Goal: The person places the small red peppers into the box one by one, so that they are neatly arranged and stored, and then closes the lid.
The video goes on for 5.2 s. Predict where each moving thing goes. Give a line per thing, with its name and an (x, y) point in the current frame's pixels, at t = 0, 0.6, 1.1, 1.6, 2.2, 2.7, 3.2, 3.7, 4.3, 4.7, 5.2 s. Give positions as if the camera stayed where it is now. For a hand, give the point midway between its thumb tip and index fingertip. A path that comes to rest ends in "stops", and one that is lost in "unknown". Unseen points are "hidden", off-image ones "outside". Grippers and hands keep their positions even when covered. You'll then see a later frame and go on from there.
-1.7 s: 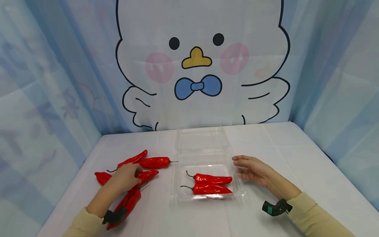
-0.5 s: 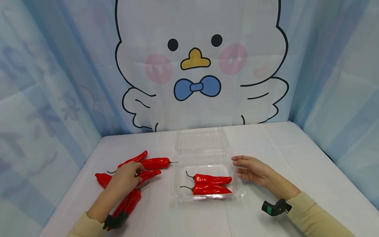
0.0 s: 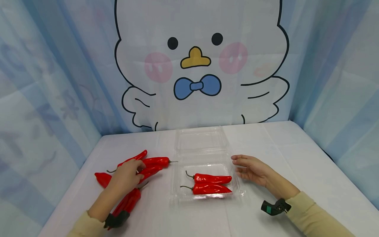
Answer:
small red pepper: (148, 172) (157, 167) (161, 163) (167, 160) (173, 159) (179, 159) (185, 158) (192, 160) (202, 159) (208, 162) (214, 165)
left hand: (147, 174) (157, 167) (160, 166) (166, 162) (172, 160) (177, 159) (183, 159) (190, 159) (200, 158) (205, 160) (211, 163)

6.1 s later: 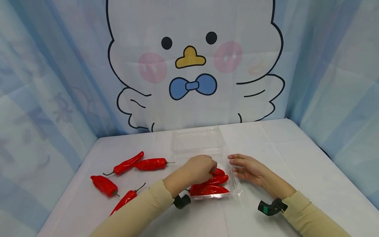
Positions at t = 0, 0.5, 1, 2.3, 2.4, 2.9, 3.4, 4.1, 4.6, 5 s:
small red pepper: (216, 172) (210, 171) (206, 170) stops
long red pepper: (123, 203) (123, 203) (123, 203) (123, 203) (123, 203) (123, 203) (123, 203) (120, 211) (121, 211) (123, 208)
left hand: (213, 175) (208, 167) (201, 167) (175, 174) (172, 175) (158, 181) (144, 189) (141, 196) (142, 195) (144, 193)

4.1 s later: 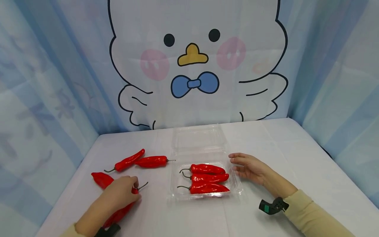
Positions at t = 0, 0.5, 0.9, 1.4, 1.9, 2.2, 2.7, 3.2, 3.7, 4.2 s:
long red pepper: (122, 210) (123, 209) (126, 207) (130, 205) (134, 195) (135, 190) (138, 185) (141, 173) (142, 166) (144, 160)
left hand: (142, 194) (143, 193) (145, 190) (147, 184) (145, 177) (144, 175) (142, 173) (140, 172) (138, 165) (140, 159)

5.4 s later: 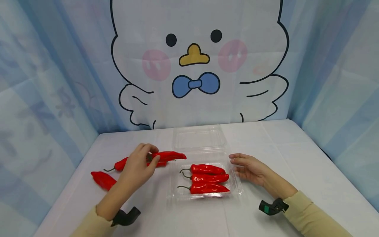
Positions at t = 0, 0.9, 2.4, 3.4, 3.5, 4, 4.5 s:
long red pepper: (167, 156) (177, 159) (191, 160) (206, 160) stops
left hand: (161, 155) (173, 157) (187, 156) (197, 157) (196, 158) (194, 160) (190, 158)

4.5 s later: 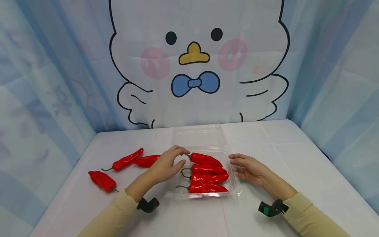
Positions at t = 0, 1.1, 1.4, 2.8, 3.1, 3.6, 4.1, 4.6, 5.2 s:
plump red pepper: (149, 161) (149, 161) (149, 161) (147, 164) (148, 164) (149, 162) (152, 167) (160, 166) (157, 164)
left hand: (189, 158) (172, 158) (170, 159) (162, 165) (162, 163) (159, 159) (158, 155) (159, 153) (152, 148)

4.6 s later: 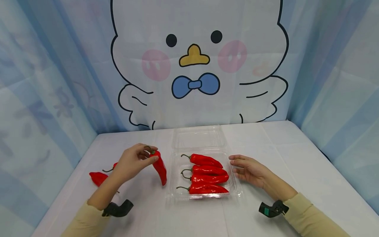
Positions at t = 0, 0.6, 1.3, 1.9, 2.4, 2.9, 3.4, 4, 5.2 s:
plump red pepper: (160, 167) (158, 164) (172, 156) (187, 159) (198, 161) (205, 163) (209, 165) stops
left hand: (159, 154) (152, 149) (162, 151) (177, 160) (188, 162) (195, 164) (199, 166) (197, 167) (176, 162)

